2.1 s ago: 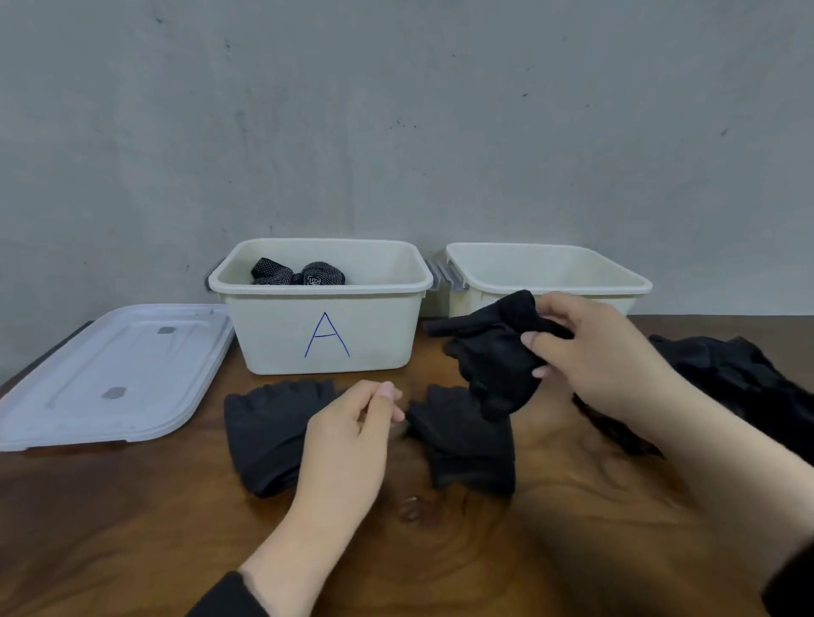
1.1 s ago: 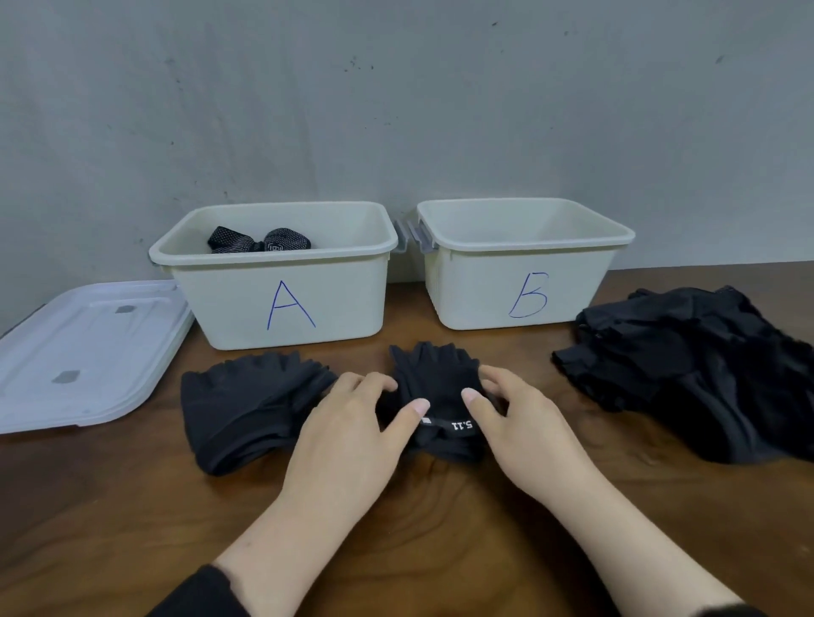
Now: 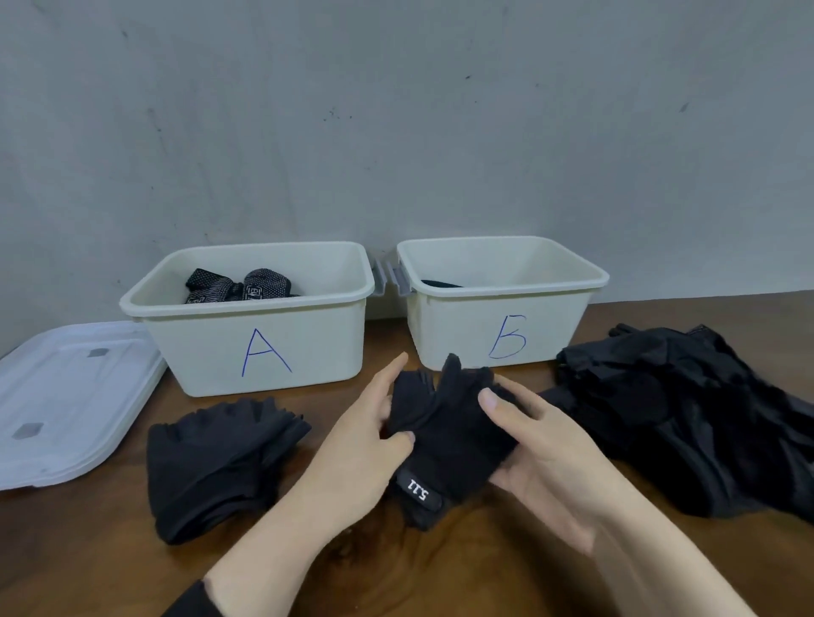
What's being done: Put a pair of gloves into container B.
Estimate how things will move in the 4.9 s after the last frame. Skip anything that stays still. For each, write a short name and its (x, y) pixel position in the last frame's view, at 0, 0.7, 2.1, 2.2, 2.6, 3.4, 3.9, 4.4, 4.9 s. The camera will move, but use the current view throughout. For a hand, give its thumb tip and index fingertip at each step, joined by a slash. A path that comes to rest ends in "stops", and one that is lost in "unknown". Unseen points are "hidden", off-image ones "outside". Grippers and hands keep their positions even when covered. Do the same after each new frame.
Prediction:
black fingerless glove: (448, 435) (540, 200) (461, 272) stops
black fingerless glove: hidden hidden hidden hidden hidden (624, 319) (470, 487) (422, 446) (385, 484)
left hand: (411, 430)/(409, 350) (406, 295)/(418, 288) (450, 405)/(460, 388) (463, 415)/(474, 396) (513, 448)/(525, 427) (522, 422)/(517, 382) (447, 422)/(444, 400) (394, 399)/(391, 385) (274, 434)/(269, 441)
right hand: (477, 401)/(460, 383) (554, 167)/(557, 172) (478, 415)/(465, 400) (500, 421)/(487, 402) (560, 446)/(545, 426) (661, 275)/(650, 274) (472, 391)/(458, 380) (472, 427)/(456, 403) (405, 522)/(391, 465)

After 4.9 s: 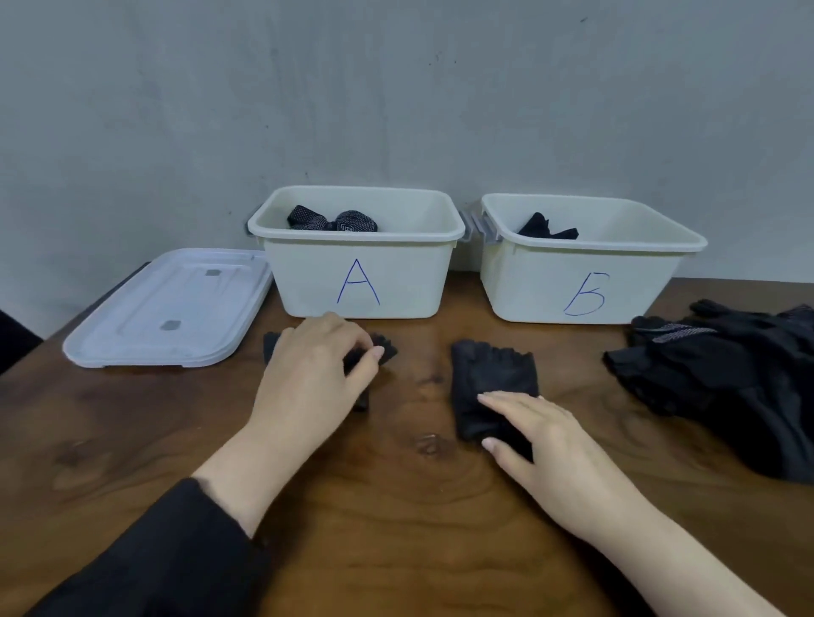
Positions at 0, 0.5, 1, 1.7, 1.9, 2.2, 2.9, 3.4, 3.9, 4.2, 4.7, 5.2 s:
black fingerless glove: (492, 385) (478, 392) (478, 392) (478, 392) (478, 392) (478, 392) (478, 392) (519, 436) (513, 442) hidden hidden hidden
black fingerless glove: (359, 359) (333, 355) (397, 292) (517, 279) (483, 328) (480, 374) (489, 381) (494, 379) (494, 383) (520, 346) (574, 320) (632, 156)
left hand: (378, 347)/(371, 353) (360, 379)/(360, 376) (376, 283)/(388, 284) (446, 414)/(460, 399) (434, 390)/(443, 391) (438, 388)/(442, 385) (477, 435)/(469, 387) (476, 418)/(473, 389) (464, 396)/(448, 386) (494, 368)/(479, 322) (536, 307)/(533, 253) (506, 241)/(510, 213)
right hand: (483, 437)/(472, 390) (460, 437)/(456, 385) (487, 389)/(479, 350) (542, 263)/(534, 265) (509, 354)/(501, 334) (476, 425)/(467, 386) (525, 386)/(535, 356) (512, 379)/(528, 338) (519, 375)/(544, 338) (539, 359)/(538, 310) (595, 296)/(571, 295) (636, 129)/(632, 129)

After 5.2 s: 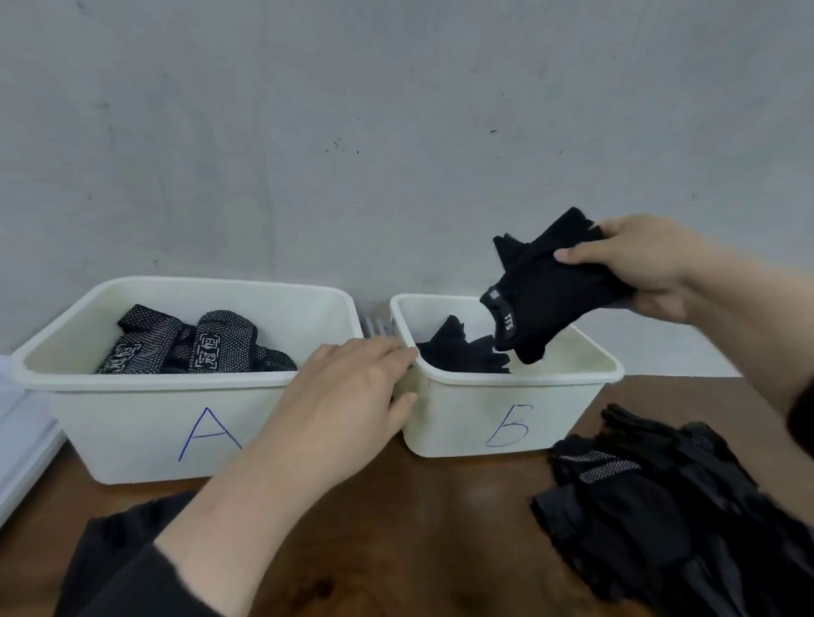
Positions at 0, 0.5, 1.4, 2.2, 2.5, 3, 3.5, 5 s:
black fingerless glove: (553, 282) (464, 344) stops
left hand: (419, 385)/(423, 341) (413, 408)/(412, 379) (486, 501)/(494, 472) (534, 587)/(541, 551) (591, 604)/(591, 565) (629, 615)/(631, 580) outside/(634, 589) (513, 547)/(443, 480)
right hand: (556, 255)/(551, 253) (478, 329)/(494, 301) (501, 555)/(481, 559) (602, 594)/(577, 583) (763, 585)/(742, 559) outside/(807, 564) outside outside/(558, 597)

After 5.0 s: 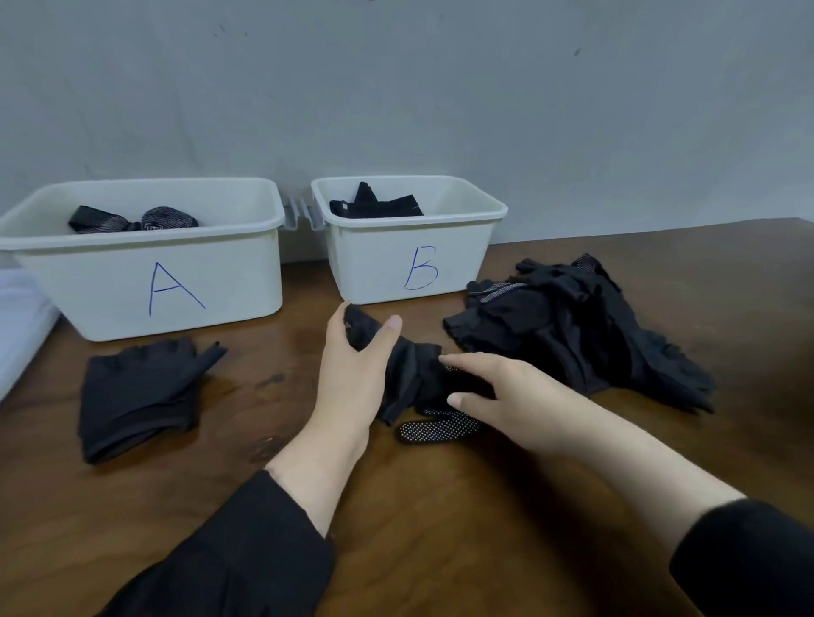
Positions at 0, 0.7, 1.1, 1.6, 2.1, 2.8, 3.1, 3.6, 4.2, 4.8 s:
black fingerless glove: (401, 366) (350, 360) (341, 365) (300, 362) (309, 361) (258, 368) (258, 368) (258, 368) (258, 368) (308, 386)
black fingerless glove: (142, 394) (142, 394) (142, 394) (142, 394) (152, 357) (311, 295) (294, 257) (308, 351) (314, 351) (331, 350)
black dotted knit glove: (445, 413) (515, 265) (511, 308) stops
left hand: (393, 314)/(351, 292) (316, 326)/(303, 295) (291, 340)/(294, 322) (205, 417)/(196, 390) (185, 373)/(183, 383) (211, 317)/(240, 333) (228, 331)/(244, 334) (269, 360)/(267, 341) (270, 367)/(270, 339) (320, 380)/(336, 359)
right hand: (451, 396)/(437, 351) (524, 263)/(526, 243) (390, 400)/(375, 381) (334, 401)/(326, 375) (295, 420)/(314, 380) (347, 270)/(333, 256) (342, 278)/(313, 259) (323, 399)/(313, 371) (361, 353)/(341, 352) (362, 353)/(371, 348)

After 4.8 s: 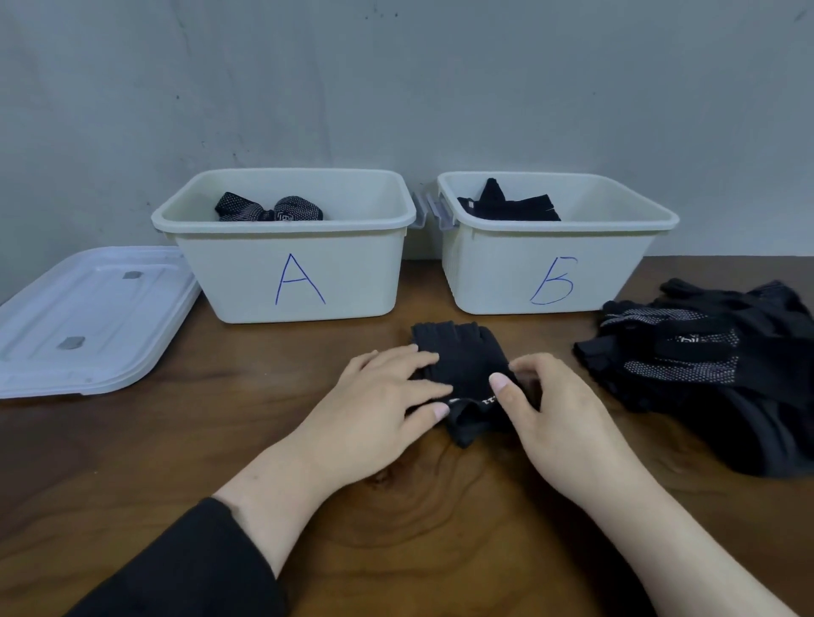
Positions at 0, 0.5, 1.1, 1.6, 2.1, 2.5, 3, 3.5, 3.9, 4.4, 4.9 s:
black fingerless glove: (460, 369) (473, 379) (452, 347) (482, 307) (624, 119) (504, 207) (486, 203) (510, 207) stops
left hand: (444, 401)/(458, 376) (437, 375)/(457, 360) (418, 323)/(433, 308) (430, 285)/(439, 273) (446, 227)/(457, 200) (462, 235)/(463, 242) (462, 238)/(463, 238) (476, 215)/(476, 207) (528, 331)/(542, 330) (580, 400)/(584, 389) (574, 392)/(581, 388)
right hand: (494, 378)/(498, 370) (498, 392)/(484, 339) (510, 332)/(506, 254) (563, 259)/(562, 218) (661, 51)/(671, 13) (528, 194)/(531, 190) (483, 193)/(477, 185) (516, 115)/(505, 137) (603, 379)/(595, 380) (660, 387)/(656, 383) (764, 360)/(792, 338)

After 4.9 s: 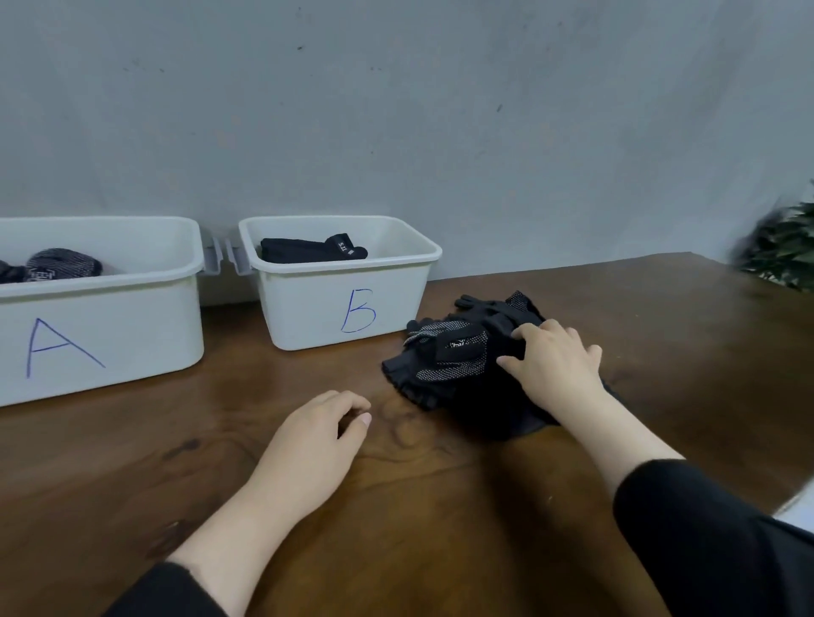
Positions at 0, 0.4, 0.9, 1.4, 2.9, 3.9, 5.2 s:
black dotted knit glove: (458, 351) (480, 316) (344, 324) (275, 427) (275, 426) (275, 426) (59, 482)
black fingerless glove: hidden hidden hidden hidden hidden (490, 363) (291, 345)
left hand: (365, 408)/(374, 403) (360, 405)/(370, 398) (232, 376)/(250, 375) (233, 414)/(249, 407) (434, 422)/(441, 403) (371, 406)/(381, 408) (27, 459)/outside
right hand: (500, 352)/(516, 333) (500, 269)/(498, 266) (349, 247)/(346, 256) (286, 488)/(284, 443) (499, 365)/(494, 355) (530, 303)/(509, 315) (309, 340)/(291, 344)

